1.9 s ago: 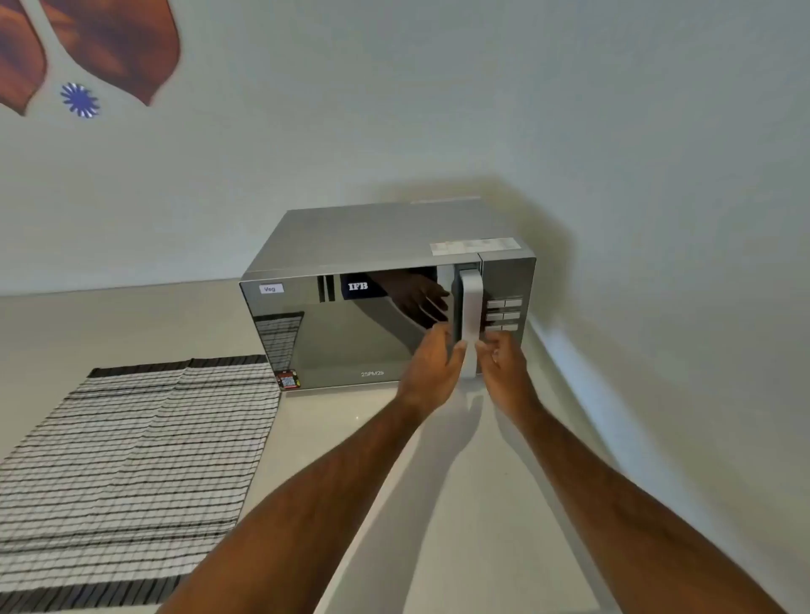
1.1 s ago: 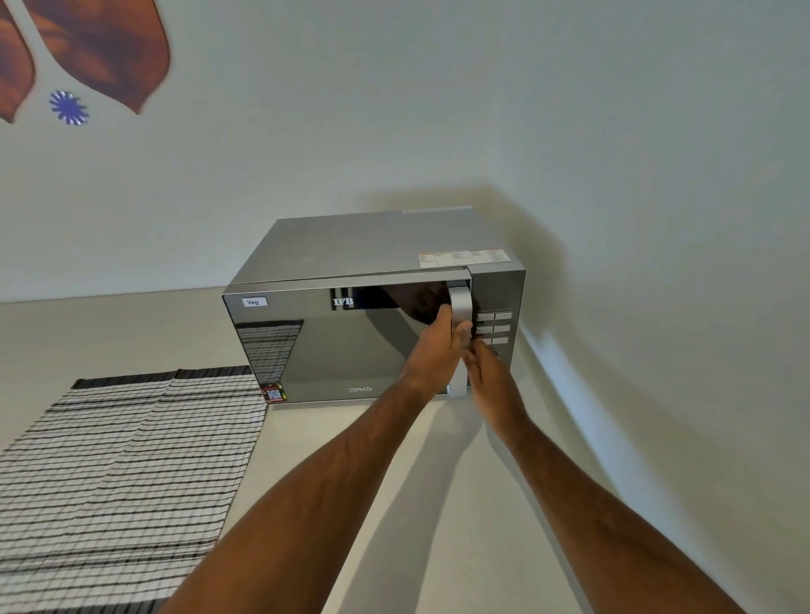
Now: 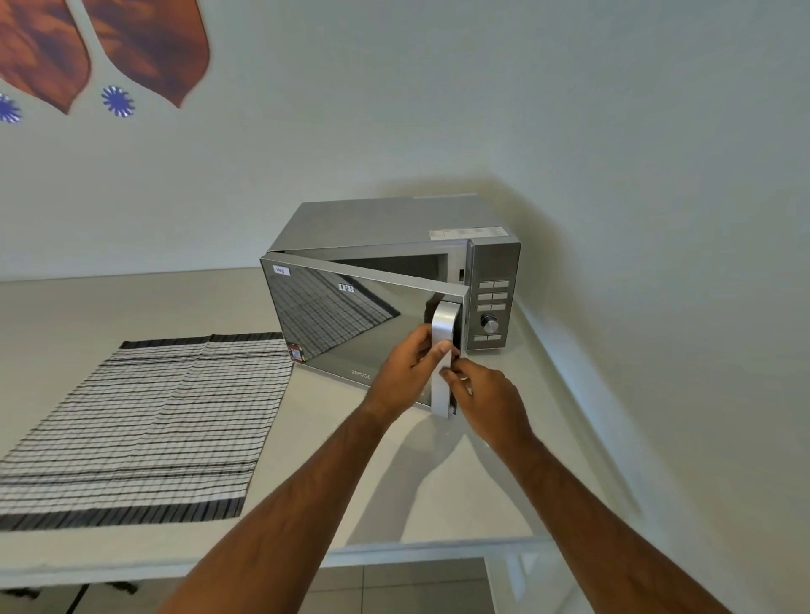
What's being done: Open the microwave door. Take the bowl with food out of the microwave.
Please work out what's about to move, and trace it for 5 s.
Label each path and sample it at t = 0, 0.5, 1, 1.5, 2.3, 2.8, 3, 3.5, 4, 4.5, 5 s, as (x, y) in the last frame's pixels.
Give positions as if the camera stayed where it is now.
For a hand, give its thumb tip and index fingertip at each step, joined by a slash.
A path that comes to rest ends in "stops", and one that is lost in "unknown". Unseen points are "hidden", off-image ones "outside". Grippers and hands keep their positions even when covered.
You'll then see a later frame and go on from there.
mirrored microwave door with silver handle: (364, 332) (344, 340) (308, 365) (248, 384) (216, 394) stops
glass bowl of orange food: hidden hidden (375, 292) (375, 292) (375, 292) (375, 292) (375, 292) (374, 292) (377, 297) (378, 296) (385, 327)
left hand: (445, 339)/(453, 331) (393, 387)/(400, 384) (264, 435)/(285, 423) (135, 444)/(176, 444) (356, 334)/(362, 338) (363, 314)/(358, 311) (360, 294)/(356, 293) (357, 278)/(350, 284) (359, 282)/(355, 281) (356, 293)/(363, 299) (358, 322)/(364, 327)
right hand: (446, 369)/(450, 367) (393, 423)/(402, 420) (384, 428)/(411, 455) (406, 427)/(428, 456) (428, 394)/(440, 408) (402, 344)/(407, 359) (389, 315)/(389, 323) (386, 273)/(392, 274) (385, 280)/(391, 278) (399, 289)/(392, 290) (407, 315)/(406, 318)

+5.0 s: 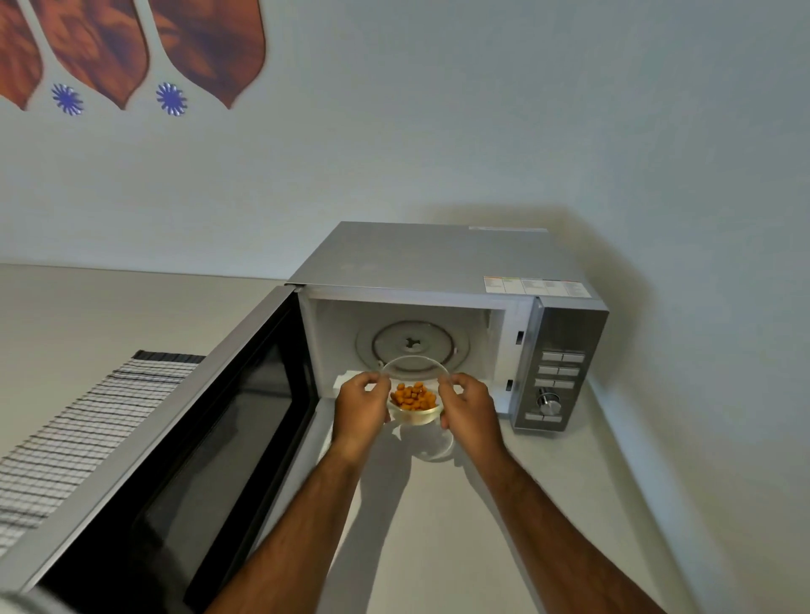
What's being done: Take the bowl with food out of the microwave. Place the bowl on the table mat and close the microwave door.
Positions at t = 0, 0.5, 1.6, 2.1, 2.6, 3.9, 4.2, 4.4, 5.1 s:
mirrored microwave door with silver handle: (196, 462) (196, 462) (196, 462) (196, 462) (196, 462) (335, 434) (367, 417) (379, 403) (407, 370)
glass bowl of orange food: (414, 392) (410, 503) outside outside (63, 530) stops
left hand: (382, 381)/(389, 387) (367, 478)/(375, 485) outside outside (28, 510)/(60, 499) (276, 592)/(315, 546) (385, 544)/(403, 515) (440, 509)/(452, 474) (514, 408)/(511, 395)
right hand: (444, 380)/(442, 381) (449, 485)/(446, 482) outside outside (71, 541)/(89, 516) unknown

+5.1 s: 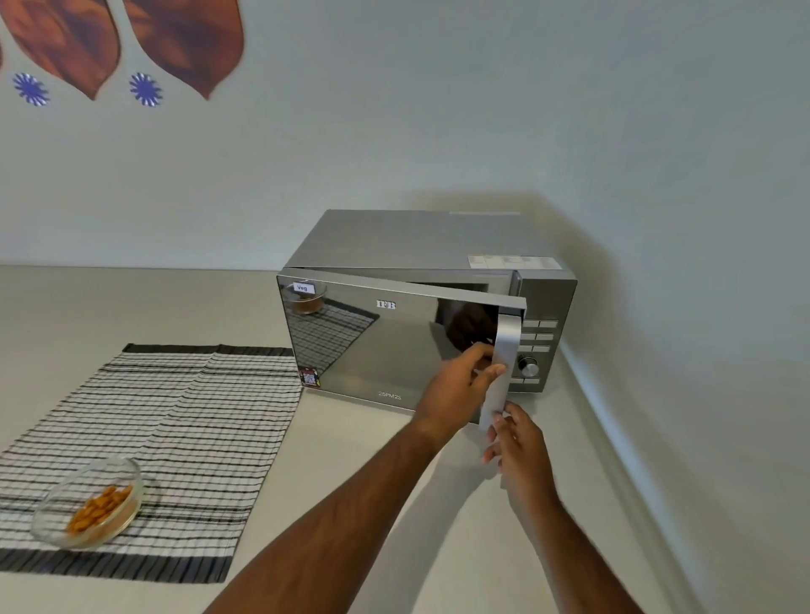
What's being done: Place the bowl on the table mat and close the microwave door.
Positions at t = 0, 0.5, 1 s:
left hand: (500, 365)/(496, 356) (504, 334)/(499, 326) (499, 331)/(499, 328)
right hand: (494, 413)/(491, 408) (499, 380)/(495, 384) (499, 375)/(495, 378)

